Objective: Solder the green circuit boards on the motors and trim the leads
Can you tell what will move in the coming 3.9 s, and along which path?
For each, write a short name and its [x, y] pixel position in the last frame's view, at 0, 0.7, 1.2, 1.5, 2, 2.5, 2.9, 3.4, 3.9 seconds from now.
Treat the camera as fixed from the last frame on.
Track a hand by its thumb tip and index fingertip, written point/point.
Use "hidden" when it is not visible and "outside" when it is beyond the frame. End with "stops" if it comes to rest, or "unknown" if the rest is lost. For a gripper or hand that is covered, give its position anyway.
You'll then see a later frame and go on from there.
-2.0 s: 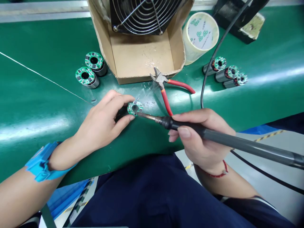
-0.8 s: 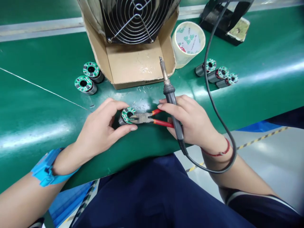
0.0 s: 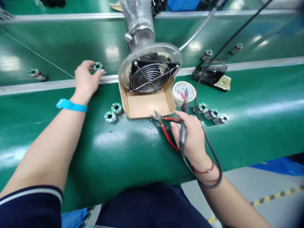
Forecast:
soldering iron: [184, 122] [185, 122] [193, 139] [191, 149] [188, 148] [172, 141] [166, 141] [148, 136] [141, 141]
solder wire: [38, 55] outside [30, 106] [60, 95] [95, 127] [95, 127] [95, 127] [95, 125] [86, 124]
motor with green circuit board: [98, 67] [81, 71] [81, 71] [81, 71] [81, 71] [81, 71] [81, 71] hidden hidden
motor with green circuit board: [37, 75] [43, 80] [97, 116] [99, 116] [148, 149] [153, 154] [152, 151] [144, 136] hidden
left hand: [107, 71]/[97, 68] [60, 82]/[51, 83] [98, 123]/[93, 114] [101, 118]/[95, 111] [143, 156]/[148, 139] [145, 158]/[155, 141] [144, 155]/[151, 140] [134, 142]/[133, 123] [137, 138]/[140, 135]
right hand: [171, 124]/[172, 115] [174, 122]/[175, 110] [179, 130]/[182, 121] [177, 140]/[179, 132] [162, 145]/[160, 125] [153, 144]/[146, 123] [151, 143]/[146, 131] [144, 139]/[136, 124] [141, 140]/[134, 133]

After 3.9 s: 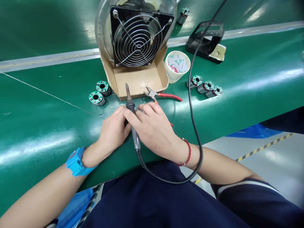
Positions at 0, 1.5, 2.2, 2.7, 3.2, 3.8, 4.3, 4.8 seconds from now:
soldering iron: [133, 120] [172, 121] [188, 133] [189, 128] [197, 120] [177, 102] [173, 112] [176, 98]
red-handled cutters: [159, 97] [159, 97] [159, 97] [159, 97] [159, 97] [159, 100] [154, 121] [156, 96]
solder wire: [50, 95] [71, 92] [93, 98] [97, 103] [100, 104] [95, 102] [104, 105] [25, 52]
motor with green circuit board: hidden [136, 114] [136, 114] [136, 115] [136, 114] [135, 115] [136, 118] [90, 76]
left hand: [129, 119]/[133, 117] [123, 118]/[125, 120] [126, 117]/[128, 119] [130, 120]/[134, 110] [131, 121]/[134, 109] [134, 121]/[134, 109] [137, 124]/[134, 114] [91, 81]/[86, 66]
right hand: [133, 119]/[125, 114] [153, 117]/[151, 102] [163, 130]/[161, 124] [164, 126]/[161, 119] [181, 114]/[176, 108] [160, 115]/[166, 97] [170, 123]/[159, 115] [158, 108]/[164, 93]

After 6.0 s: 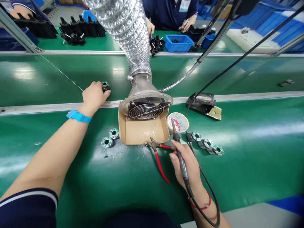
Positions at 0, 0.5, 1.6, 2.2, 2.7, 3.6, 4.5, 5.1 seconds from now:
soldering iron: [181, 158] [180, 157] [188, 159] [187, 195] [166, 178] [155, 168] [179, 204] [178, 202]
solder wire: [62, 73] hidden [44, 126] [77, 161] [77, 161] [77, 161] [106, 144] [104, 162]
motor with green circuit board: [88, 94] [88, 94] [84, 148] [146, 203] [152, 203] [143, 174] [138, 161] [137, 161]
motor with green circuit board: [105, 87] hidden [95, 128] stops
right hand: [172, 152]/[170, 141] [172, 152]/[169, 142] [178, 151]/[178, 139] [162, 183]/[157, 165] [146, 177]/[142, 155] [137, 175]/[141, 150] [157, 188]/[160, 186] [154, 187]/[157, 183]

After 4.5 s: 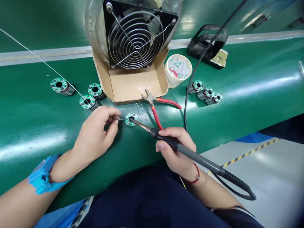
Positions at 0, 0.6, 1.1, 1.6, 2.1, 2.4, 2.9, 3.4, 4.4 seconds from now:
soldering iron: [181, 148] [180, 146] [188, 139] [188, 105] [171, 113] [167, 119] [166, 122] [175, 103] [191, 118]
red-handled cutters: [156, 104] [156, 104] [156, 104] [156, 104] [154, 118] [149, 128] [149, 128] [155, 104] [160, 102]
solder wire: [47, 65] [54, 101] [59, 109] [60, 105] [52, 102] [55, 100] [55, 98] outside outside
motor with green circuit board: [131, 119] [130, 119] [130, 119] [130, 119] [128, 123] [128, 123] [129, 124] [53, 38] [1, 26]
left hand: [113, 120]/[120, 116] [122, 123]/[127, 112] [126, 124]/[130, 112] [129, 125]/[131, 109] [129, 127]/[127, 117] [127, 127]/[126, 117] [130, 127]/[127, 119] [70, 45]/[59, 39] [75, 99]/[69, 82]
right hand: [155, 140]/[158, 136] [152, 138]/[155, 134] [156, 135]/[158, 129] [176, 103]/[173, 90] [165, 121]/[158, 110] [164, 127]/[153, 120] [162, 128]/[155, 122] [155, 111]/[162, 97] [174, 111]/[176, 101]

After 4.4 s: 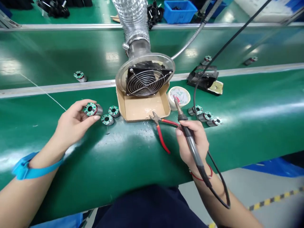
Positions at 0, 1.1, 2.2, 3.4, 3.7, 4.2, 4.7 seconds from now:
soldering iron: [189, 138] [154, 143] [164, 140] [176, 161] [182, 161] [182, 158] [181, 156]
solder wire: [44, 92] [87, 127] [79, 118] [90, 119] [91, 121] [93, 122] [95, 119]
motor with green circuit board: [92, 110] [140, 151] [138, 134] stops
left hand: [101, 117]/[98, 104] [141, 157]/[146, 142] [123, 134]/[125, 134] [130, 136]/[134, 126] [133, 138]/[137, 129] [132, 138]/[136, 128] [127, 133]/[129, 135]
right hand: [176, 131]/[176, 123] [142, 143]/[133, 131] [152, 135]/[149, 124] [153, 152]/[155, 147] [154, 151]/[157, 145] [159, 150]/[161, 144] [158, 150]/[159, 144]

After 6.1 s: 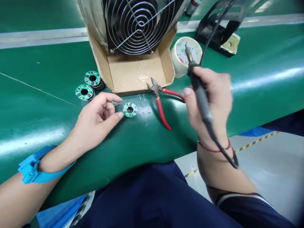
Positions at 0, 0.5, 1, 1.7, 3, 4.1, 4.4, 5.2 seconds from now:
soldering iron: [199, 92] [179, 99] [172, 115] [185, 93] [220, 117] [174, 123] [163, 123] [139, 114]
red-handled cutters: [161, 95] [160, 102] [153, 122] [160, 97] [167, 91] stops
solder wire: [43, 91] [25, 88] [32, 92] outside hidden hidden hidden [17, 79]
motor with green circuit board: [130, 110] [128, 112] [131, 120] outside hidden hidden hidden hidden
motor with green circuit board: hidden hidden outside outside hidden hidden hidden [142, 113]
left hand: [121, 114]/[123, 102] [128, 120]/[127, 107] [130, 125]/[128, 112] [23, 18]/outside [88, 114]/[81, 96] [144, 143]/[152, 119] [145, 143]/[151, 121] [114, 110]/[116, 107]
right hand: [185, 93]/[187, 76] [166, 114]/[164, 99] [167, 123]/[157, 114] [167, 95]/[168, 85] [189, 106]/[198, 82] [149, 119]/[135, 100] [146, 120]/[131, 104] [137, 116]/[123, 102]

